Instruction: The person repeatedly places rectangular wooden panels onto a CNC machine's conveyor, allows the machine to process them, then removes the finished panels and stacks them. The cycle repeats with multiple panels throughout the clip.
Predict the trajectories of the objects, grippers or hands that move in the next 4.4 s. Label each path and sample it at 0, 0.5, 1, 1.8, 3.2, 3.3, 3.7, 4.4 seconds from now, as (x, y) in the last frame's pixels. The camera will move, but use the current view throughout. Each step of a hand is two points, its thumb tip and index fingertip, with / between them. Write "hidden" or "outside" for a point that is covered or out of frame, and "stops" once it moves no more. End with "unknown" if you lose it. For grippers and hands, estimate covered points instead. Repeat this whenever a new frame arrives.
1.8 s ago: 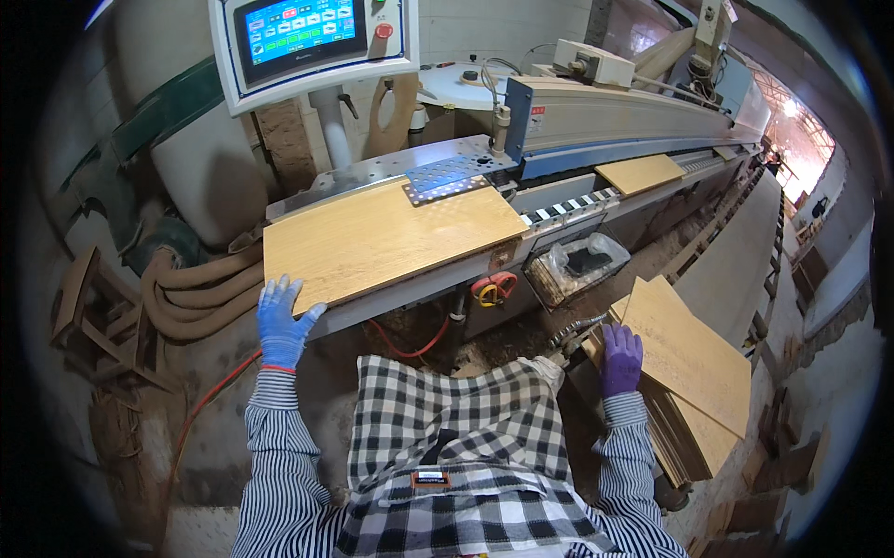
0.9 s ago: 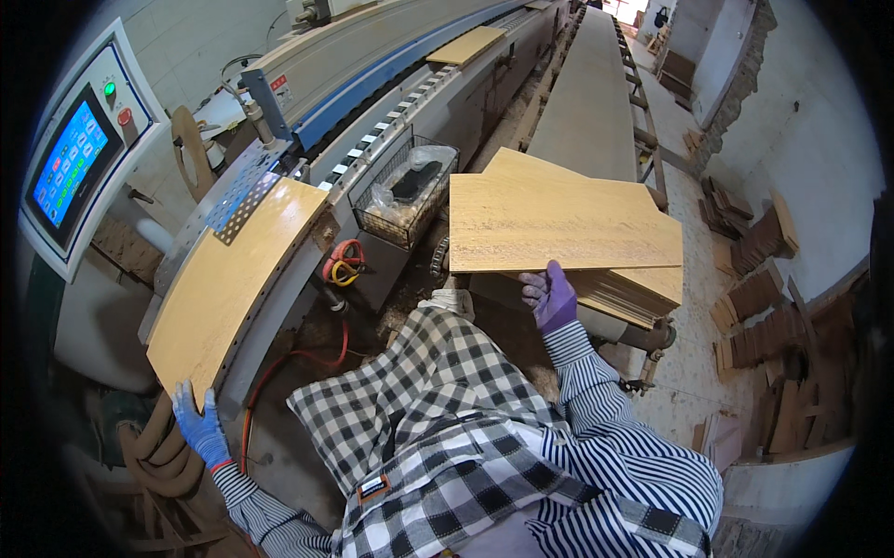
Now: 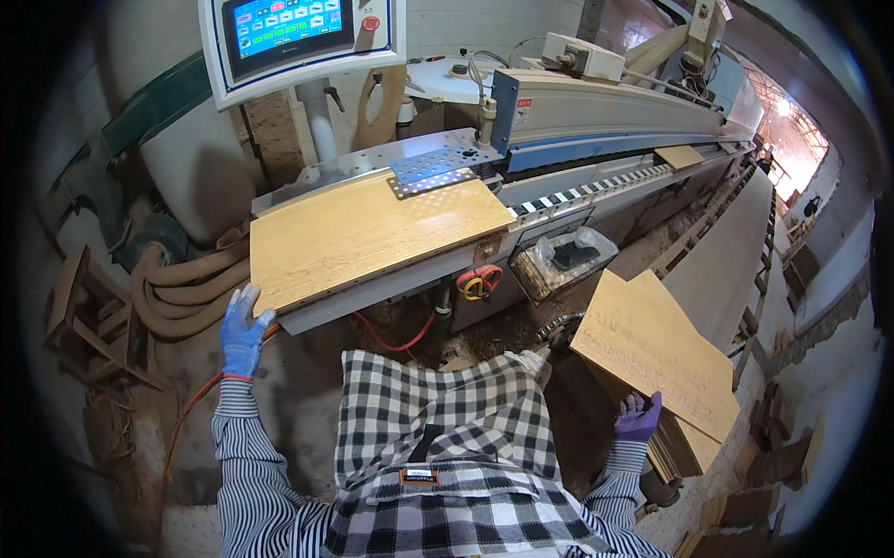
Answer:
light wooden panel: (377, 237) (417, 226) (475, 210) (686, 178) stops
light wooden panel: (651, 352) (652, 353) (651, 355) (550, 298) (396, 239) (397, 237) (391, 238) (385, 233)
light wooden panel: hidden hidden hidden (704, 394) (675, 366) (676, 363) (671, 368) (663, 369)
left hand: (270, 316)/(256, 290) (329, 292)/(308, 268) (396, 267)/(381, 236) (391, 376)/(361, 323) (284, 297)/(261, 273) (283, 298)/(260, 274) (283, 299)/(260, 275) (279, 310)/(263, 284)
right hand: (661, 394)/(647, 393) (674, 401)/(662, 401) (664, 404)/(654, 403) (614, 366)/(599, 362) (593, 318)/(592, 306) (590, 333)/(591, 317) (653, 404)/(641, 405) (664, 411)/(654, 408)

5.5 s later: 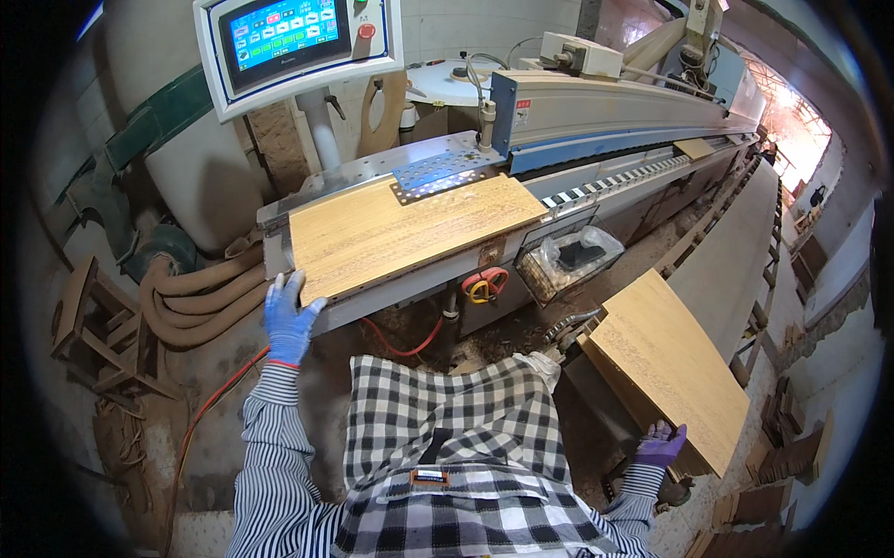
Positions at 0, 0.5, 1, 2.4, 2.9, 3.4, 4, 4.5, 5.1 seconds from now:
light wooden panel: (415, 232) (464, 218) (683, 151) stops
light wooden panel: (670, 367) (670, 367) (634, 348) (376, 242) (387, 243) (405, 240) (386, 243) (379, 240) (394, 234)
left hand: (320, 303)/(295, 275) (392, 273)/(369, 241) (367, 333)/(344, 296) (294, 318)/(271, 303) (286, 317)/(266, 302) (279, 309)/(262, 297) (278, 321)/(267, 300) (279, 323)/(266, 300) (302, 313)/(283, 289)
right hand: (687, 426)/(673, 422) (686, 427)/(679, 425) (666, 421)/(660, 417) (447, 266)/(433, 265) (598, 314)/(598, 300) (617, 383)/(615, 378) (665, 405)/(654, 408) (670, 405)/(659, 401) (683, 412)/(669, 409)

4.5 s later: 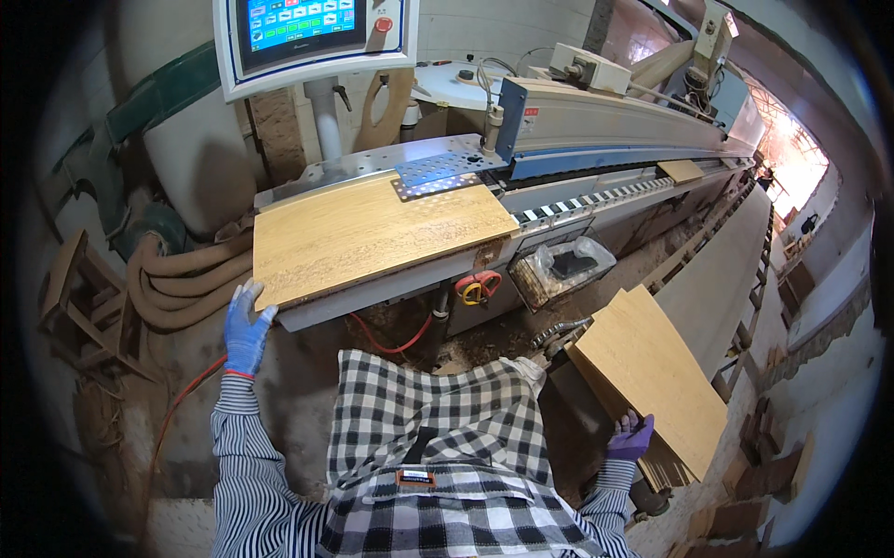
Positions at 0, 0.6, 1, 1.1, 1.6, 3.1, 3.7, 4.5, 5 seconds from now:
light wooden panel: (380, 234) (390, 231) (438, 222) (453, 221) (667, 180) stops
light wooden panel: (657, 374) (655, 374) (654, 374) (655, 376) (651, 383) (360, 241) (376, 237) (376, 242) (370, 239)
left hand: (270, 311)/(259, 287) (294, 303)/(277, 276) (357, 282)/(339, 253) (375, 276)/(358, 245) (340, 285)/(328, 253) (288, 313)/(264, 286) (288, 305)/(266, 278) (269, 296)/(257, 270) (259, 314)/(247, 289)
right hand: (653, 417)/(642, 412) (665, 424)/(651, 421) (668, 426)/(652, 422) (667, 427)/(652, 422) (664, 437)/(657, 435) (462, 298)/(455, 295) (586, 337)/(591, 322) (648, 414)/(633, 415) (646, 419)/(628, 416)

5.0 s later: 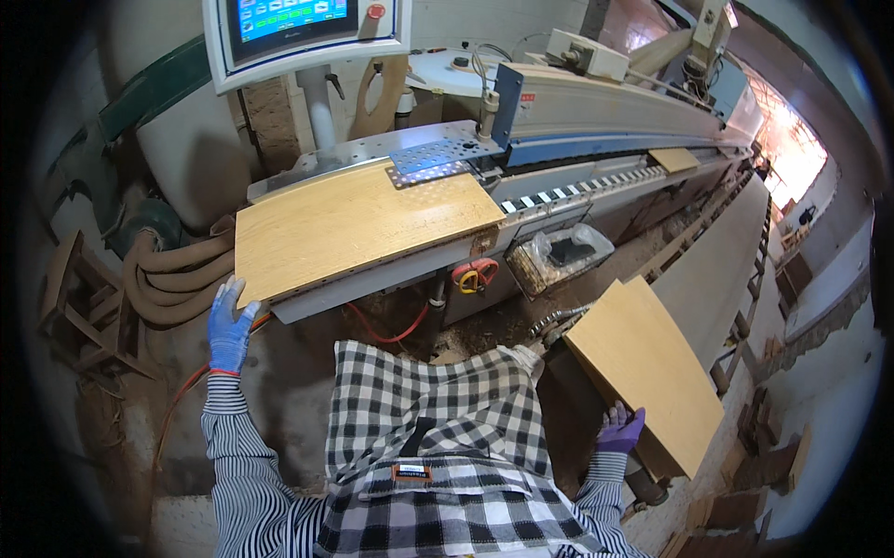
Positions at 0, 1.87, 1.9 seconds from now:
light wooden panel: (363, 227) (524, 190) (524, 190)
light wooden panel: (647, 370) (527, 303) (506, 298)
left hand: (253, 307)/(240, 282) (378, 369)/(345, 314) (377, 374)/(343, 319)
right hand: (644, 408)/(626, 405) (597, 375)/(587, 363) (581, 366)/(570, 353)

